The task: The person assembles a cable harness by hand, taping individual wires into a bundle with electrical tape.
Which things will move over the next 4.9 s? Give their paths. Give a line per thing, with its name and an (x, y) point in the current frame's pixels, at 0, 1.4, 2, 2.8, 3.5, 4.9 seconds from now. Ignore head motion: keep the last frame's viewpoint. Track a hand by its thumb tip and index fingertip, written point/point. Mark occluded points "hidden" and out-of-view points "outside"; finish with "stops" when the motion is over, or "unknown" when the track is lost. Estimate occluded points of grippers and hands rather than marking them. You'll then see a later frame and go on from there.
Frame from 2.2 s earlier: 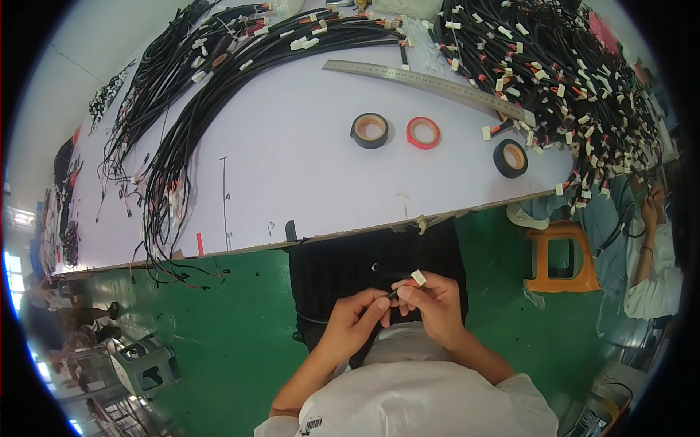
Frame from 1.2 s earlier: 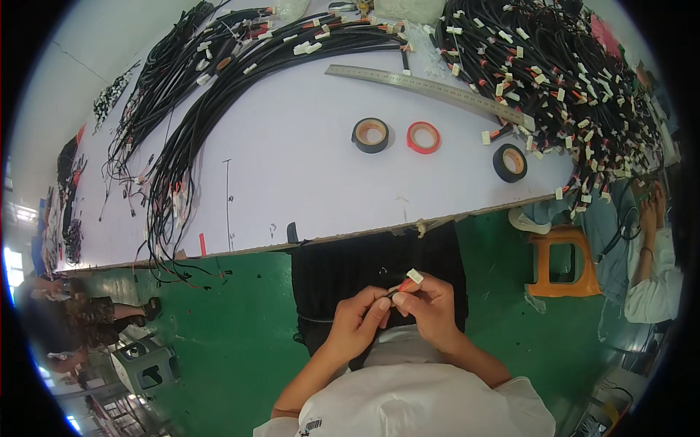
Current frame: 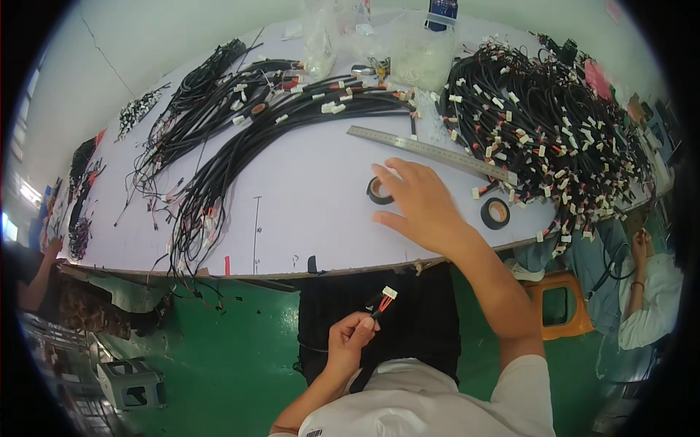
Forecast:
black cable harness with white connectors: (374, 315) (396, 328) (395, 327) (397, 331) (401, 328) (402, 331)
black electrical tape roll: (380, 190) (398, 323) (409, 331) (402, 313) (400, 314) (399, 319)
left hand: (372, 320)/(378, 329) (392, 332)/(394, 340) (388, 331)/(392, 339) (390, 334)/(391, 332) (390, 333)/(396, 344) (393, 335)/(398, 348)
right hand: (386, 206)/(385, 174) (407, 332)/(384, 311) (410, 345)/(395, 311) (421, 339)/(429, 293) (408, 336)/(403, 295) (427, 323)/(407, 308)

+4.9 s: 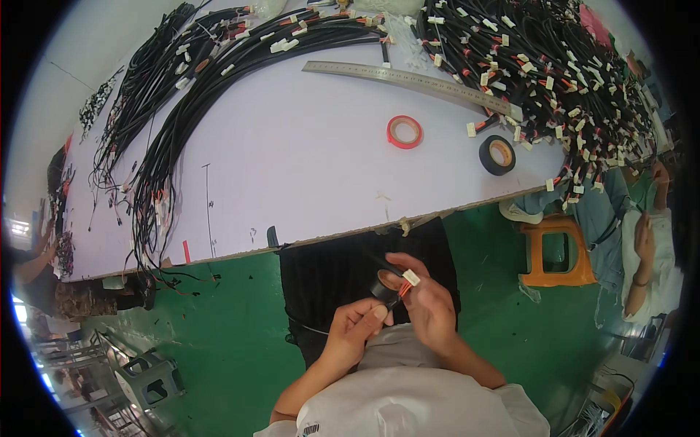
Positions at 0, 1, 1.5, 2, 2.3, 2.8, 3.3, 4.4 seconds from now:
black cable harness with white connectors: (393, 303) (385, 311) (384, 298) (380, 295) stops
black electrical tape roll: (387, 287) (394, 301) (400, 308) (395, 313) (390, 304) (395, 303) (395, 300) (371, 279)
left hand: (381, 309)/(390, 323) (376, 318)/(382, 320) (376, 302)/(377, 297) (371, 300)/(374, 296) (363, 297)/(372, 295) (365, 300)/(376, 301) (367, 299)/(373, 300) (372, 304)/(372, 297)
right hand: (421, 294)/(396, 275) (390, 326)/(379, 289) (392, 328)/(390, 300) (390, 332)/(385, 296) (385, 328)/(385, 288) (397, 319)/(381, 286) (394, 314)/(381, 286) (404, 317)/(387, 303)

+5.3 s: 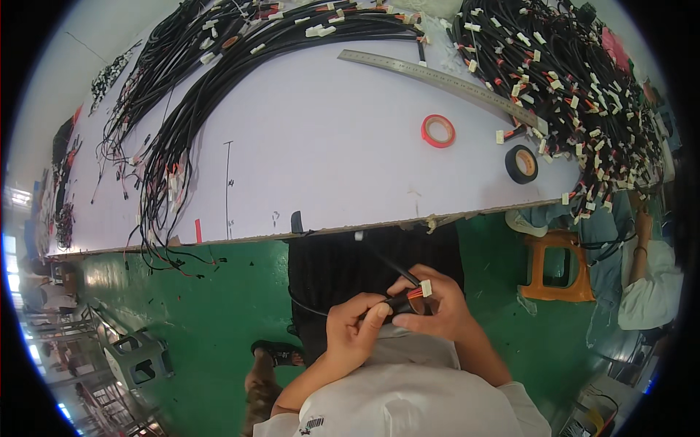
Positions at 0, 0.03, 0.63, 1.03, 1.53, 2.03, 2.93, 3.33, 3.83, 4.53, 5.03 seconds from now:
black cable harness with white connectors: (396, 302) (396, 300) (406, 304) (408, 303) (407, 310) (411, 322) (404, 307) (352, 261) (375, 296) (380, 288) (388, 295)
black electrical tape roll: (413, 304) (413, 305) (415, 286) (402, 284) (406, 287) (395, 303) (421, 315) (433, 366) (413, 273) (365, 118) (365, 118)
left hand: (389, 307)/(392, 310) (390, 306)/(391, 307) (397, 308)/(398, 299) (396, 305)/(404, 313) (393, 304)/(395, 328) (402, 317)/(399, 327) (398, 310)/(391, 308) (348, 272)/(348, 274) (364, 294)/(388, 276) (384, 298)/(398, 285) (390, 281)/(408, 297)
right hand: (399, 324)/(393, 293) (399, 326)/(396, 296) (435, 334)/(415, 328) (420, 313)/(413, 260) (428, 304)/(395, 256) (419, 310)/(389, 288) (415, 329)/(406, 305) (420, 349)/(421, 348) (366, 124)/(371, 120) (392, 263)/(396, 273) (404, 266)/(403, 280)

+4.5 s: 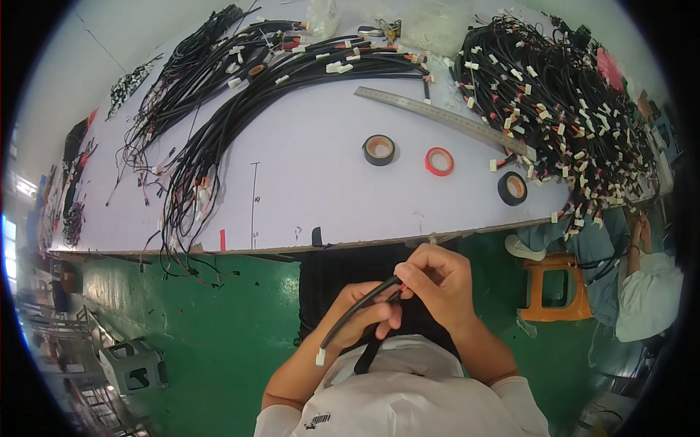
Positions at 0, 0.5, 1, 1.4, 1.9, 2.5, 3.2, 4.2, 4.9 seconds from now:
black cable harness with white connectors: (388, 295) (395, 302) (390, 301) (398, 295) (399, 296) (413, 298) (417, 307) (414, 293) (416, 294)
left hand: (391, 304)/(404, 294) (397, 290)/(412, 305) (397, 299)/(408, 312) (401, 290)/(420, 306) (410, 294)/(413, 305) (403, 304)/(425, 306) (407, 305)/(419, 329) (406, 301)/(424, 307) (409, 301)/(425, 301)
right hand: (399, 272)/(403, 282) (409, 275)/(408, 288) (404, 284)/(404, 293) (412, 276)/(415, 287) (412, 275)/(417, 290) (432, 264)/(425, 277) (428, 301)/(421, 298) (428, 279)/(417, 283) (436, 272)/(424, 263)

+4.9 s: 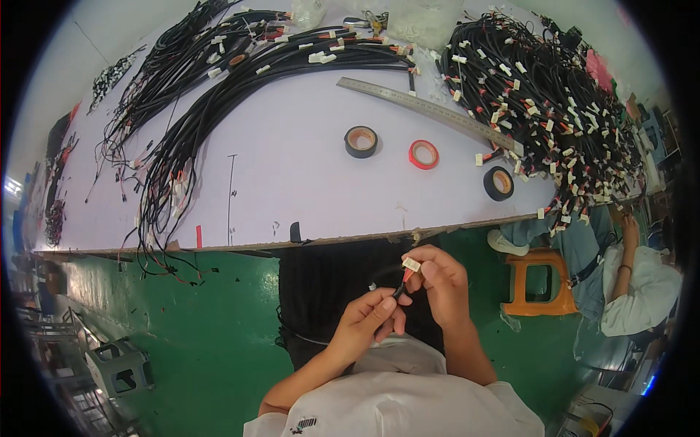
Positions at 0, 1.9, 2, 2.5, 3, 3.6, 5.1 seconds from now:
black cable harness with white connectors: (398, 292) (391, 286) (392, 287) (402, 293) (398, 303) (400, 296) (371, 263)
red electrical tape roll: (423, 154) (423, 154) (423, 154) (423, 154) (423, 154) (423, 154) (458, 253)
left hand: (391, 299)/(408, 299) (376, 293)/(382, 278) (376, 293)/(382, 278) (389, 304)/(397, 290) (380, 308)/(391, 297) (392, 306)/(383, 275) (368, 276)/(364, 269)
right hand: (419, 269)/(406, 260) (417, 281)/(410, 277) (418, 281)/(410, 277) (420, 288)/(413, 281) (423, 300)/(407, 282) (435, 291)/(422, 277) (468, 253)/(441, 239)

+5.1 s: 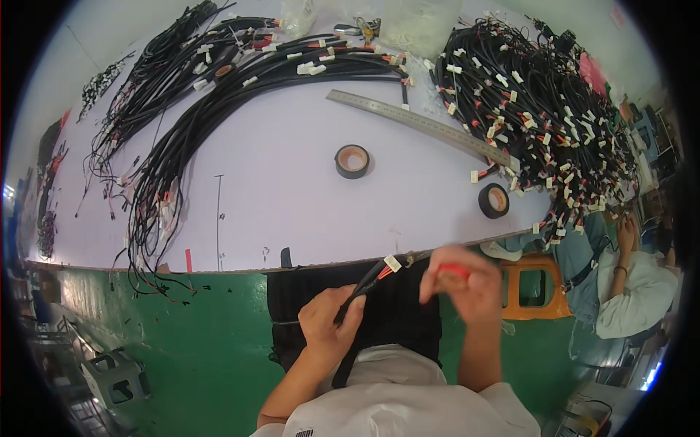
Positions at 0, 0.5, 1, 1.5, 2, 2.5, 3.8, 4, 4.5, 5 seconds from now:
black cable harness with white connectors: (364, 284) (392, 313) (394, 332) (377, 335) (393, 345) (390, 339) stops
red electrical tape roll: (453, 275) (420, 301) (395, 319) (392, 325) (390, 330) (390, 329) (400, 337) (395, 343) (390, 344) (392, 337)
left hand: (361, 296)/(357, 290) (388, 322)/(385, 314) (393, 341)/(392, 330) (376, 345)/(370, 337) (389, 353)/(389, 343) (387, 349)/(386, 337) (381, 346)/(380, 333) (385, 350)/(382, 337) (381, 349)/(377, 337) (378, 349)/(374, 338)
right hand: (464, 275)/(436, 261) (400, 306)/(396, 308) (395, 322)/(376, 303) (396, 333)/(393, 326) (398, 311)/(378, 330) (421, 319)/(371, 313) (387, 329)/(387, 326) (383, 331)/(384, 329) (394, 348)/(378, 327) (382, 358)/(383, 324)

